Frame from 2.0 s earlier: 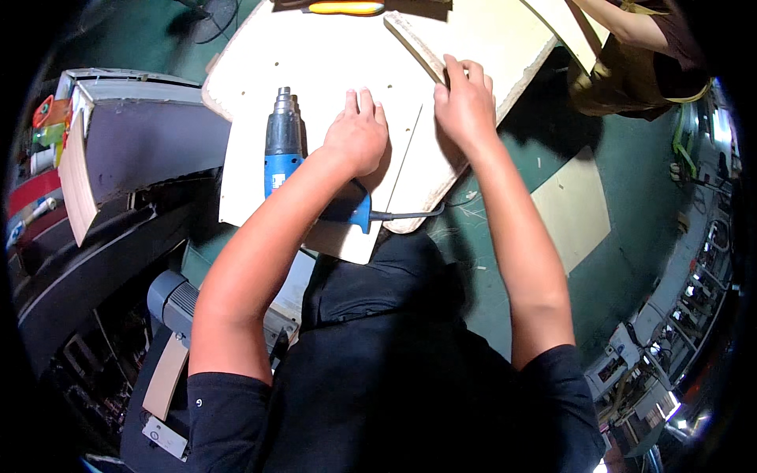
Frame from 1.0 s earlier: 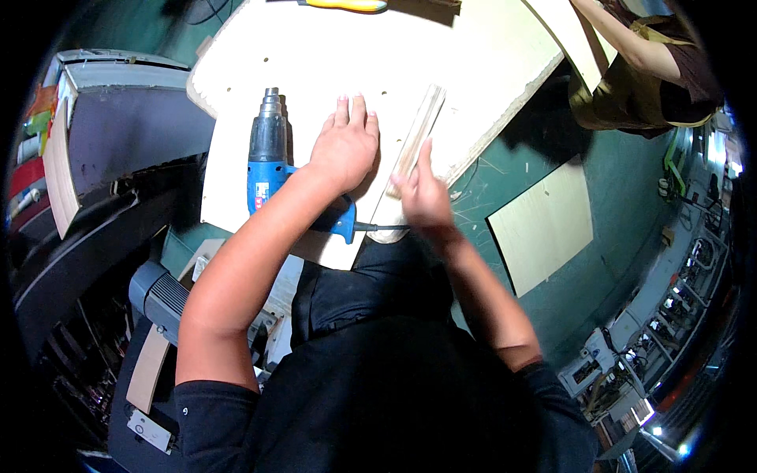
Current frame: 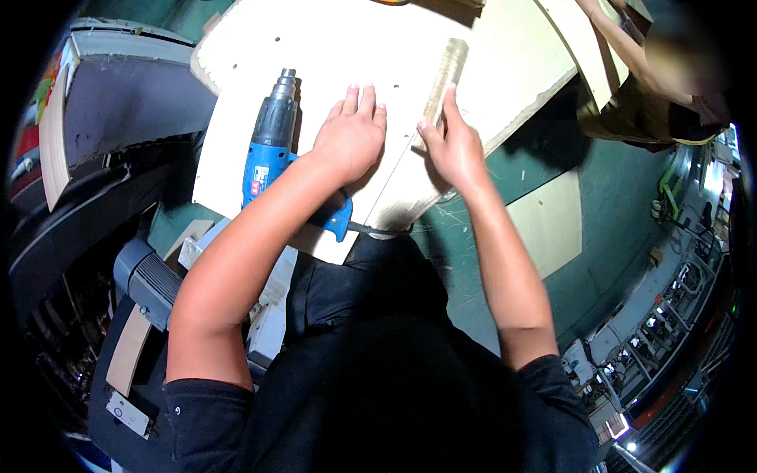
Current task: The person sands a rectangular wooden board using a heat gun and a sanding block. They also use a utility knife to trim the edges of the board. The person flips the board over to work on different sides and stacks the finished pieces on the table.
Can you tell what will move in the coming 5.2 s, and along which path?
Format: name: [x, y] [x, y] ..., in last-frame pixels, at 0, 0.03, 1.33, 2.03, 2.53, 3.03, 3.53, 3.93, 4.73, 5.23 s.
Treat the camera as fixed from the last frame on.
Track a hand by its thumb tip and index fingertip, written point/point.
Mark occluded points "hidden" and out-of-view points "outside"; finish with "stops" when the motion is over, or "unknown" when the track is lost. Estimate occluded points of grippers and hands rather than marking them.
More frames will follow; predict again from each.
blue heat gun: [266, 163] [266, 163] [266, 163] [266, 163] [319, 197] [428, 215] [486, 189] [465, 180] [397, 27] [470, 116]
wooden board with drilled holes: [307, 151] [309, 150] [316, 151] [313, 132] [303, 138] [294, 134] [285, 138] [298, 145] [271, 140] [281, 118]
long wooden sanding block: [440, 92] [439, 86] [308, 27] [440, 35] stops
left hand: [365, 146]/[376, 99] [365, 145]/[376, 100] [388, 139]/[389, 114] [367, 125]/[372, 108] [367, 119]/[350, 107] [380, 86]/[353, 72] [372, 127]/[373, 107] [243, 204]/[220, 206] [209, 178]/[220, 181] [201, 122]/[211, 129]
right hand: [420, 127]/[454, 98] [421, 124]/[453, 91] [333, 46]/[352, 35] [360, 215]/[363, 197] [337, 201]/[335, 186] [446, 244]/[446, 221] [486, 228]/[498, 204] [485, 221]/[495, 195] [449, 121]/[469, 85] [455, 184]/[485, 169]

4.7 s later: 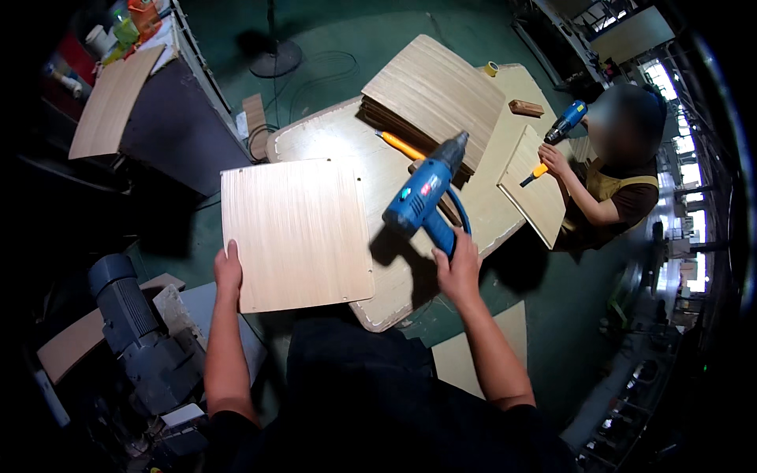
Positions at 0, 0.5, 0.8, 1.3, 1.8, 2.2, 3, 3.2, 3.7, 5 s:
blue heat gun: [427, 189] [448, 251] [444, 228] [430, 232] stops
wooden board with drilled holes: [297, 234] [311, 220] [314, 219] [317, 212] [311, 209] [308, 190] [306, 190] [305, 191] [302, 191] hidden
yellow utility knife: [402, 145] [402, 145] [402, 145] [399, 142] [385, 132] [407, 276] [313, 315] [304, 311] [319, 287] [329, 289]
left hand: [231, 241]/[235, 249] [246, 192]/[247, 202] [249, 192]/[245, 200] [316, 233]/[314, 206] [345, 236]/[349, 211] [341, 218]/[349, 193] [331, 225]/[346, 204] stops
right hand: [437, 252]/[453, 230] [428, 299]/[451, 290] [419, 279]/[438, 266] [412, 160]/[412, 151] [392, 146]/[394, 140] [399, 295]/[406, 272] [311, 334]/[319, 315] [302, 333]/[305, 311] [313, 310]/[320, 290] [319, 305]/[327, 292]

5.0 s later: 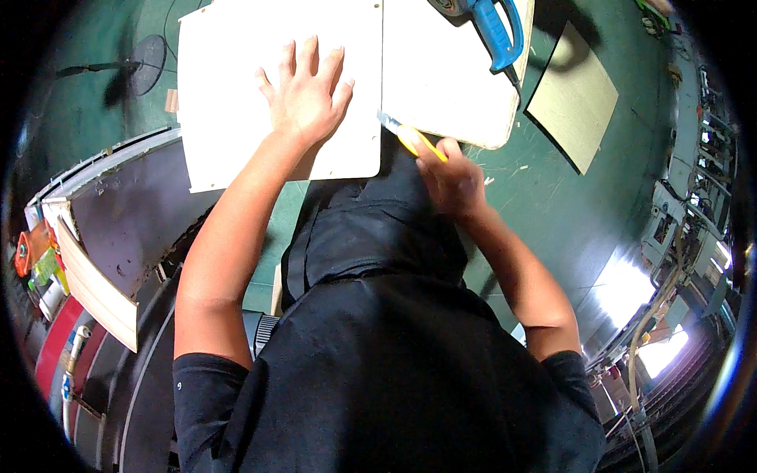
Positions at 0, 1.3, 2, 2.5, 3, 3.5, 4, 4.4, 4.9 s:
wooden board with drilled holes: hidden [284, 92] [283, 99] [283, 98] [282, 99] [281, 97] [283, 109] stops
yellow utility knife: [414, 142] [406, 171] [441, 146] [443, 182] [405, 169] [423, 119] [403, 178] [427, 118] [418, 143]
right hand: [420, 166]/[415, 146] [419, 187]/[410, 165] [443, 178]/[448, 144] [441, 203]/[450, 182] [416, 194]/[407, 172] [432, 151]/[429, 120] [417, 201]/[406, 174] [434, 150]/[429, 120] [428, 175]/[424, 142]

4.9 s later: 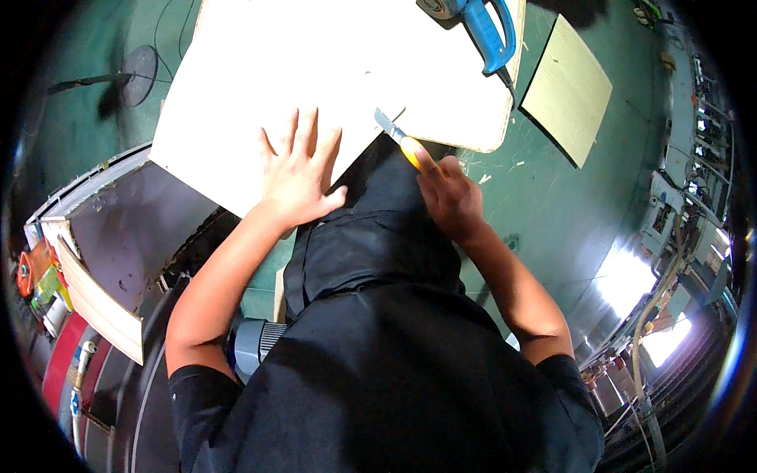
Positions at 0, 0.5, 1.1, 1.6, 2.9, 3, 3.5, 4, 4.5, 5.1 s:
wooden board with drilled holes: [274, 128] [275, 123] [269, 128] [263, 126] [259, 112] [261, 106] stops
yellow utility knife: [412, 149] [421, 142] [423, 144] [430, 142] [421, 153] [423, 162] [406, 169] [397, 145] [398, 131] [399, 147]
left hand: [334, 191]/[336, 127] [341, 168]/[360, 114] [328, 186]/[353, 136] [303, 194]/[343, 156] [337, 181]/[357, 132] [331, 185]/[353, 138] [324, 186]/[337, 149] stops
right hand: [423, 180]/[417, 149] [430, 175]/[428, 142] [431, 176]/[425, 144] [422, 167]/[433, 145] [420, 176]/[429, 152] [427, 184]/[430, 157] [421, 189]/[414, 170] [410, 172]/[401, 145] [408, 155]/[400, 127] [408, 173]/[400, 144]

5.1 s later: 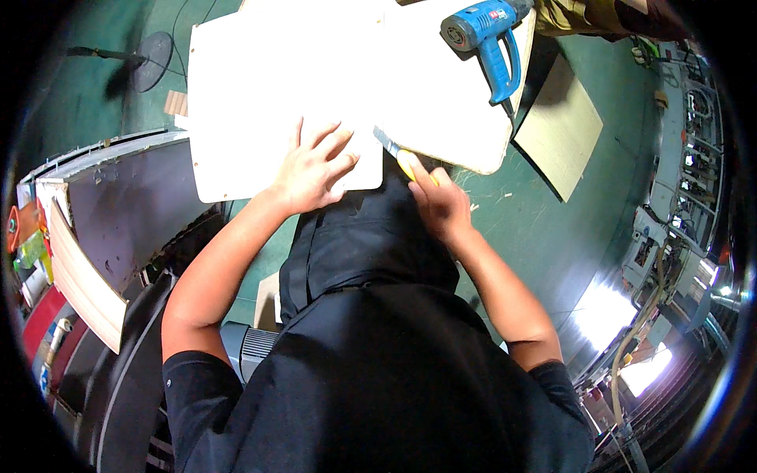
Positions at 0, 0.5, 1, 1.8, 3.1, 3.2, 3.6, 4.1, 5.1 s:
blue heat gun: [485, 24] [485, 24] [485, 24] [496, 7] [656, 130] [654, 131] [621, 139] [570, 133] [523, 59]
wooden board with drilled holes: [285, 102] [286, 99] [285, 101] [287, 96] [292, 84] [293, 85] [291, 85] [287, 88] [289, 94]
yellow utility knife: [408, 163] [410, 91] [442, 90] [438, 66] stops
left hand: [336, 189]/[355, 156] [335, 188]/[354, 156] [343, 188]/[357, 154] [358, 180]/[370, 142] [353, 173]/[370, 129] [353, 173]/[369, 131] [352, 173]/[370, 131] [335, 164]/[358, 129] [289, 199]/[294, 137]
right hand: [413, 188]/[409, 160] [414, 117]/[418, 86] [440, 104]/[441, 100] [475, 56]/[493, 42] [618, 152]/[591, 121] [610, 151]/[585, 124] [562, 163]/[559, 141] [549, 160]/[528, 153] [527, 110]/[524, 119]

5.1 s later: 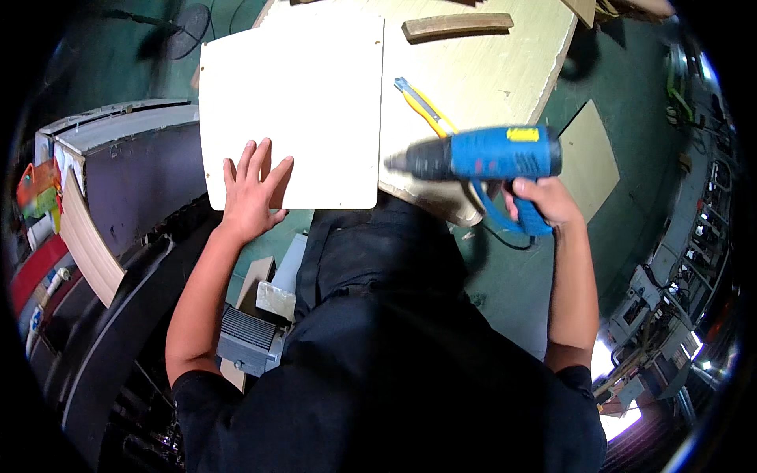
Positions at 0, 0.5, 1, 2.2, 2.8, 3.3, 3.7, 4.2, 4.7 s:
blue heat gun: [485, 155] [482, 139] [458, 234] [485, 127] [496, 126] [559, 155] [521, 71] [526, 18] [526, 18]
long wooden sanding block: [457, 26] [457, 26] [457, 26] [457, 26] [457, 26] [457, 26] [457, 26] [454, 24] [401, 94]
left hand: [277, 212]/[289, 158] [248, 216]/[253, 160] [251, 203]/[246, 156] [251, 199]/[247, 157] [252, 201]/[247, 159] [251, 206]/[247, 162] [258, 209]/[247, 163] [352, 130]/[351, 100] [357, 111]/[353, 83]
right hand: [512, 180]/[509, 185] [501, 183]/[498, 184] [475, 264]/[472, 261] [497, 166]/[491, 175] [510, 175]/[511, 180] [569, 209]/[564, 199] [515, 108]/[535, 87] [479, 40]/[473, 16] [415, 118]/[415, 78]

